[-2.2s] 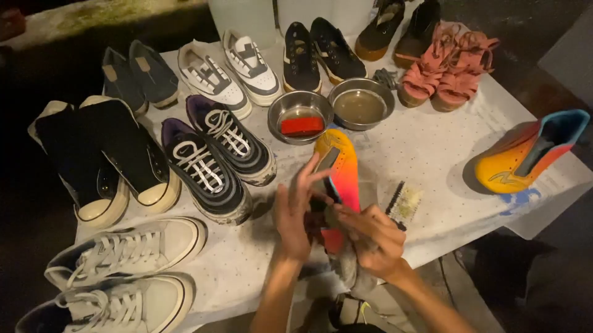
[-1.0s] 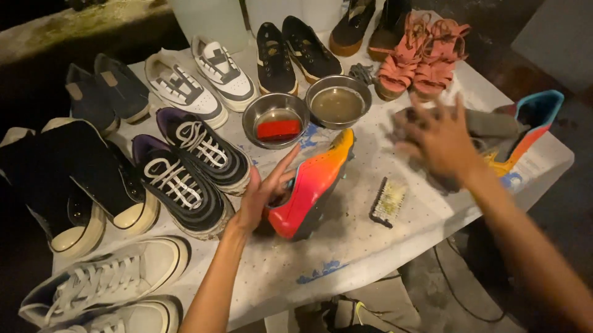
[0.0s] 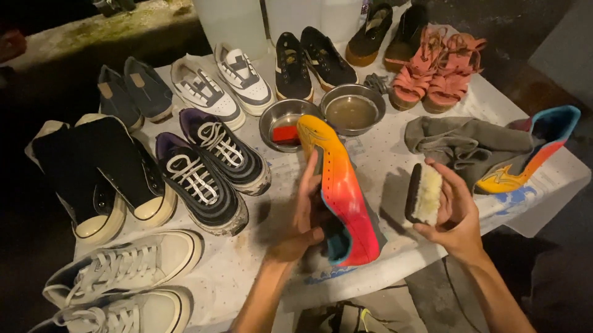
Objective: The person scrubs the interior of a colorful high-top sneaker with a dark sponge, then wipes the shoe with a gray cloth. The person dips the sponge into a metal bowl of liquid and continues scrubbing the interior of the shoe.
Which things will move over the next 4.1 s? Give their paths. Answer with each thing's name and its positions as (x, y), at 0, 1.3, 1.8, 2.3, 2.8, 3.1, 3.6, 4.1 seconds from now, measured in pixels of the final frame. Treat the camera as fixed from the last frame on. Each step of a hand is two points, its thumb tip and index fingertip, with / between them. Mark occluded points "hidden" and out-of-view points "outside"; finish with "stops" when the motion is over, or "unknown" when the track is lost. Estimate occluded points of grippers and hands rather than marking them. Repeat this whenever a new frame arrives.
orange, pink and blue sneaker: (339, 192) (346, 200) (335, 200) (334, 203) stops
dark scrub brush with pale bristles: (424, 194) (402, 204) (384, 188) (376, 198) (374, 205) (370, 207) stops
left hand: (322, 245)/(312, 153) (336, 218)/(334, 182) (326, 208)/(317, 168) (328, 208)/(322, 161) (321, 209)/(327, 164) (320, 206)/(331, 163) (331, 227)/(331, 172) (328, 217)/(331, 159)
right hand: (412, 227)/(439, 162) (392, 239)/(405, 182) (369, 215)/(373, 183) (369, 223)/(371, 193) (362, 227)/(367, 194) (359, 231)/(367, 199) (361, 224)/(367, 193) (361, 225)/(368, 195)

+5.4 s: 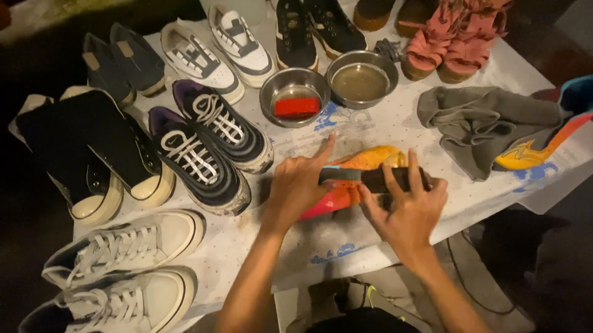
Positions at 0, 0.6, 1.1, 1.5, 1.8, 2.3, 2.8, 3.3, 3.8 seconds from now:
dark scrub brush with pale bristles: (394, 180) (371, 190) (389, 175) (382, 181) (387, 184) (395, 180) (398, 174) (396, 178) (404, 168)
left hand: (335, 188)/(333, 136) (331, 187)/(328, 134) (330, 183)/(328, 132) (331, 186)/(327, 134) (332, 188)/(328, 135) (333, 188)/(329, 134) (331, 185)/(327, 132) (331, 186)/(328, 134) (344, 200)/(353, 145)
right hand: (361, 194)/(374, 167) (352, 201)/(367, 175) (360, 195)/(376, 167) (360, 198)/(372, 169) (361, 203)/(372, 171) (374, 205)/(379, 172) (378, 204)/(382, 172) (380, 203)/(385, 171) (391, 193)/(391, 163)

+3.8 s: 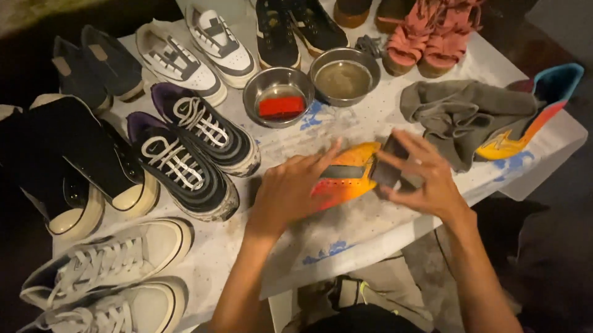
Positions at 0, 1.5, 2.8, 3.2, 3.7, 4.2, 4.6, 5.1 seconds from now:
orange, pink and blue sneaker: (332, 181) (338, 176) (337, 178) (328, 185) (326, 182) (338, 189) (335, 194) (332, 184)
dark scrub brush with pale bristles: (390, 163) (399, 146) (385, 140) (376, 146) (376, 146) (392, 147) (381, 152) (364, 157)
left hand: (332, 198)/(339, 142) (329, 211)/(338, 138) (331, 208)/(335, 144) (306, 162)/(293, 139) (299, 174)/(287, 151) (324, 230)/(302, 177) (333, 252)/(307, 195) (320, 218)/(292, 167)
right hand: (378, 188)/(377, 159) (398, 179)/(390, 139) (368, 161)/(382, 128) (354, 155)/(375, 130) (361, 159)/(379, 128) (378, 164)/(394, 127) (362, 177)/(375, 139) (346, 165)/(368, 136)

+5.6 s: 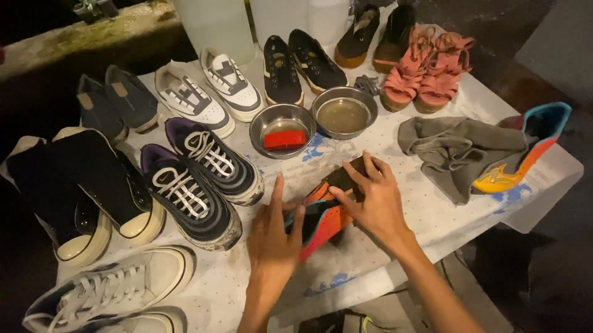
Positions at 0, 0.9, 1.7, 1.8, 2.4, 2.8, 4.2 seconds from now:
dark scrub brush with pale bristles: (347, 176) (348, 169) (338, 164) (334, 181) (342, 180) (341, 181) (363, 165)
left hand: (302, 211)/(283, 177) (335, 267)/(314, 184) (339, 258)/(308, 179) (338, 260)/(308, 179) (339, 261)/(307, 179) (339, 259)/(306, 180) (322, 257)/(306, 182)
right hand: (333, 190)/(346, 159) (338, 184)/(345, 154) (321, 173)/(330, 163) (321, 186)/(324, 170) (337, 200)/(325, 171) (336, 192)/(332, 159) (368, 188)/(346, 169)

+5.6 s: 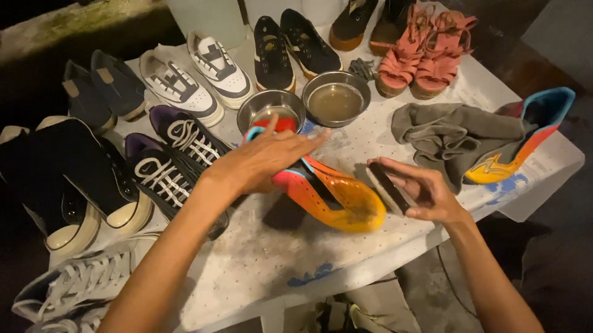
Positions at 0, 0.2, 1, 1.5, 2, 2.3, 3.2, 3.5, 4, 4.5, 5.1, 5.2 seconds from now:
orange, pink and blue sneaker: (317, 187) (317, 208) (326, 204) (322, 206) (323, 203) (316, 205) (321, 205) (321, 205) (321, 204) (323, 202) (329, 199) (326, 205)
dark scrub brush with pale bristles: (388, 188) (395, 198) (363, 230) (363, 232) (358, 233) (350, 215) (346, 197) (346, 195) (348, 196) (349, 187) (353, 174) (346, 194)
left hand: (259, 188)/(318, 140) (289, 193)/(342, 163) (323, 190)/(321, 149) (337, 190)/(348, 191) (343, 165)/(354, 185) (329, 167)/(351, 180) (320, 149)/(346, 168) (318, 146)/(349, 164) (318, 145)/(348, 163) (319, 145)/(350, 163) (316, 144)/(352, 155) (319, 148)/(351, 158)
right hand: (407, 218)/(382, 159) (414, 230)/(387, 168) (354, 259)/(354, 215) (358, 262)/(353, 224) (355, 261)/(348, 221) (344, 237)/(344, 198) (338, 213)/(339, 176) (334, 212)/(343, 176) (335, 217)/(344, 180) (332, 210)/(345, 176) (337, 197)/(345, 163) (335, 206)/(339, 171)

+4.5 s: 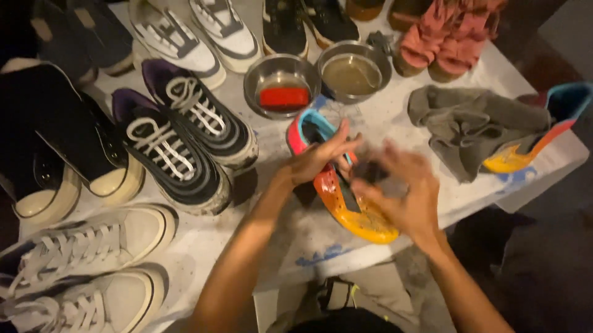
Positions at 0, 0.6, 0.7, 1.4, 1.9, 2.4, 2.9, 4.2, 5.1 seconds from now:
dark scrub brush with pale bristles: (371, 169) (376, 156) (366, 176) (366, 187) (376, 192) (378, 191) (382, 192) (393, 174) (394, 190)
left hand: (347, 121)/(368, 144) (339, 120)/(370, 136) (339, 124)/(367, 139) (338, 117)/(364, 133) (346, 115)/(362, 131) (355, 120)/(360, 134) (366, 118)/(362, 137) (361, 115)/(360, 129) (367, 122)/(365, 148)
right hand: (350, 193)/(367, 158) (356, 179)/(368, 143) (353, 189)/(361, 151) (350, 198)/(364, 161) (358, 204)/(371, 168) (357, 208)/(372, 175) (366, 207)/(376, 171) (361, 195)/(380, 164) (403, 222)/(374, 174)

